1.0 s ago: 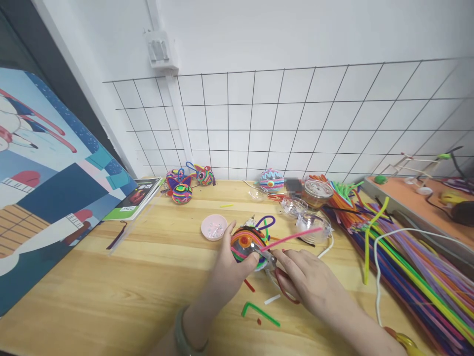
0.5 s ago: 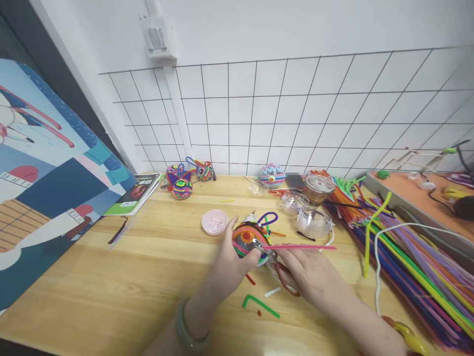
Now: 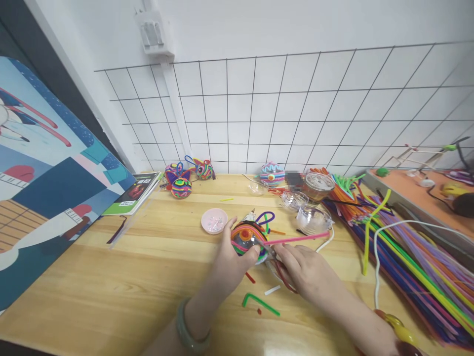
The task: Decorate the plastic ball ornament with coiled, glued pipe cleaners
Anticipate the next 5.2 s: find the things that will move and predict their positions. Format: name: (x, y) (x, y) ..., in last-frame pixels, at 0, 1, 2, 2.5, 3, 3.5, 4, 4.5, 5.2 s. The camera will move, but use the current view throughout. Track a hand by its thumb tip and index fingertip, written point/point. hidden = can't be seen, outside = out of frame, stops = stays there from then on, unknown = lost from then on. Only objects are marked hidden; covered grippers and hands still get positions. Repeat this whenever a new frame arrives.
plastic ball ornament with colorful stripes and purple loop: (248, 241) (256, 248) (270, 252) (274, 252) (277, 253) (278, 254) (278, 254) (280, 261) (270, 291)
red-handled scissors: (276, 262) (306, 247) stops
pink pipe cleaner piece: (298, 239) hidden hidden (254, 286) stops
left hand: (257, 245)/(237, 218) (266, 258)/(247, 222) (266, 252)/(250, 218) (261, 241)/(264, 233) (260, 246)/(261, 231) (255, 246)/(263, 231) (261, 250)/(262, 232) (257, 257)/(261, 230) (259, 243)/(264, 246)
right hand: (279, 259)/(270, 253) (288, 258)/(288, 262) (293, 252)/(296, 258) (295, 251)/(295, 254) (299, 253)/(285, 234) (298, 252)/(282, 231) (298, 253)/(282, 231) (302, 269)/(291, 238) (298, 284)/(274, 259)

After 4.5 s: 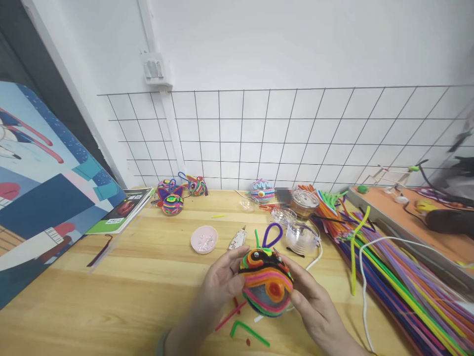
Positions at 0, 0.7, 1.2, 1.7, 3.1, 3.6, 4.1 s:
plastic ball ornament with colorful stripes and purple loop: (266, 282) (255, 316) (253, 307) (268, 276) (297, 246) (286, 252) (265, 274)
left hand: (242, 279)/(248, 249) (245, 263)/(251, 266) (236, 254)/(241, 258) (239, 264)/(248, 243) (225, 247)/(217, 237) (225, 247)/(224, 240) (255, 283)/(255, 247)
right hand: (287, 290)/(277, 258) (281, 307)/(259, 280) (275, 297)/(258, 274) (288, 265)/(271, 249) (312, 244)/(299, 230) (302, 248)/(289, 238) (287, 271)/(280, 252)

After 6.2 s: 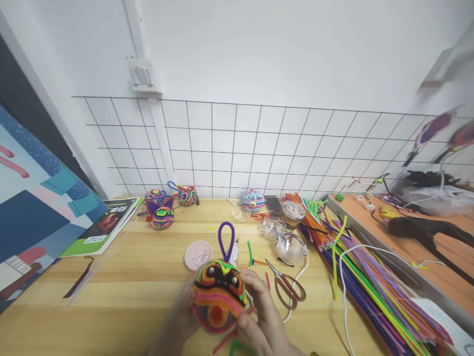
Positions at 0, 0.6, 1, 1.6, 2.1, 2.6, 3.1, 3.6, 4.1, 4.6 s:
plastic ball ornament with colorful stripes and purple loop: (219, 296) (221, 274) (195, 257) (200, 259) (220, 266) (226, 270) (224, 271) (225, 270) (226, 272) (230, 276)
short green pipe cleaner piece: (250, 254) (250, 254) (250, 254) (258, 241) (224, 276) (225, 278) (226, 278) (227, 275) (226, 276) (231, 280)
left hand: (207, 274)/(219, 267) (200, 265)/(211, 257) (181, 255)/(195, 246) (187, 254)/(198, 248) (208, 260)/(219, 251) (210, 263)/(224, 253) (223, 269)/(221, 251) (219, 264)/(229, 258) (218, 265)/(229, 259) (220, 266)/(235, 265)
right hand: (239, 319)/(240, 280) (247, 271)/(238, 252) (251, 243)/(253, 239) (257, 243)/(254, 243) (249, 288)/(233, 277) (243, 294)/(230, 283) (243, 293)/(228, 282) (249, 292)/(234, 280) (250, 291)/(234, 281) (243, 285)/(249, 294)

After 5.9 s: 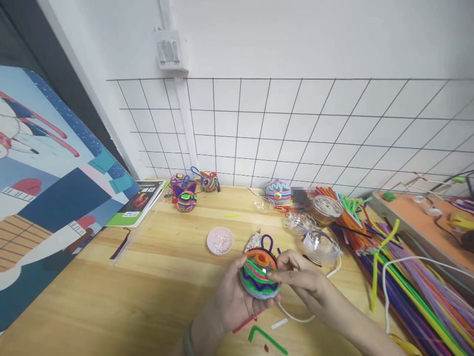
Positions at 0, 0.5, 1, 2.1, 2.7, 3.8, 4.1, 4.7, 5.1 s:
plastic ball ornament with colorful stripes and purple loop: (260, 274) (257, 271) (259, 270) (248, 261) stops
left hand: (248, 257)/(274, 270) (245, 257)/(266, 262) (247, 259)/(266, 261) (238, 269)/(244, 249) (238, 267)/(246, 246) (239, 254)/(253, 247) stops
right hand: (280, 282)/(265, 281) (282, 276)/(267, 282) (291, 281)/(269, 286) (285, 301)/(265, 278) (282, 309)/(262, 277) (280, 298)/(258, 269) (283, 299)/(260, 271) (279, 297)/(259, 270) (279, 299)/(260, 272)

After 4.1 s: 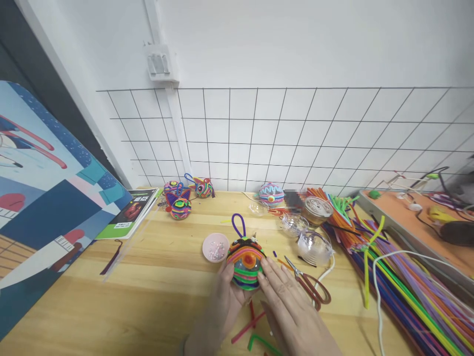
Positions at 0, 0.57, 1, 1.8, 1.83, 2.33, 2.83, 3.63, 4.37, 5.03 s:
plastic ball ornament with colorful stripes and purple loop: (246, 264) (245, 265) (245, 265) (255, 275) (255, 276) (231, 254) (213, 244) (224, 247) (226, 248) (239, 257)
short green pipe cleaner piece: (247, 273) (245, 274) (244, 282) (268, 308) (269, 308) (316, 259) (303, 286) (306, 293) stops
L-shaped green pipe cleaner piece: (264, 343) (264, 343) (264, 343) (264, 343) (264, 343) (264, 343) (264, 343) (264, 343) (268, 342) (269, 325)
left hand: (235, 262)/(245, 250) (234, 261)/(248, 251) (234, 262)/(247, 253) (248, 288)/(249, 253) (249, 290)/(249, 253) (214, 255)/(225, 242) (198, 246)/(212, 233) (211, 247)/(222, 240) (211, 247)/(223, 241) (227, 256)/(235, 246)
right hand: (278, 303)/(255, 276) (275, 301)/(254, 275) (274, 304)/(255, 277) (289, 310)/(273, 291) (289, 308)/(274, 291) (326, 283)/(320, 279) (307, 295)/(304, 302) (267, 330)/(269, 343) (273, 328)/(279, 345) (278, 329)/(273, 337)

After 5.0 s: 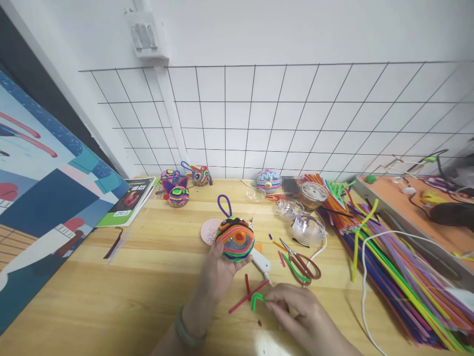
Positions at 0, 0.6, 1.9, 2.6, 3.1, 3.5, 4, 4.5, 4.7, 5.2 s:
plastic ball ornament with colorful stripes and purple loop: (235, 239) (249, 252) (251, 260) (237, 248) (237, 247) (245, 253) (242, 246) (210, 233) (216, 231) (217, 232)
L-shaped green pipe cleaner piece: (260, 297) (264, 277) (256, 266) (240, 248) (243, 250) (258, 259) (268, 277) (270, 325) stops
left hand: (223, 239)/(231, 230) (239, 253)/(247, 238) (244, 250)/(258, 253) (229, 237)/(245, 240) (229, 239)/(240, 238) (243, 249)/(243, 236) (231, 247)/(238, 236) (197, 230)/(205, 223) (200, 232)/(212, 224) (198, 237)/(217, 225)
right hand: (270, 301)/(265, 307) (282, 284)/(272, 282) (279, 279)/(269, 275) (306, 258)/(299, 248) (292, 265)/(289, 257) (267, 260)/(264, 264) (277, 275)/(277, 283) (279, 312)/(272, 305) (284, 284)/(278, 269) (309, 265)/(300, 262)

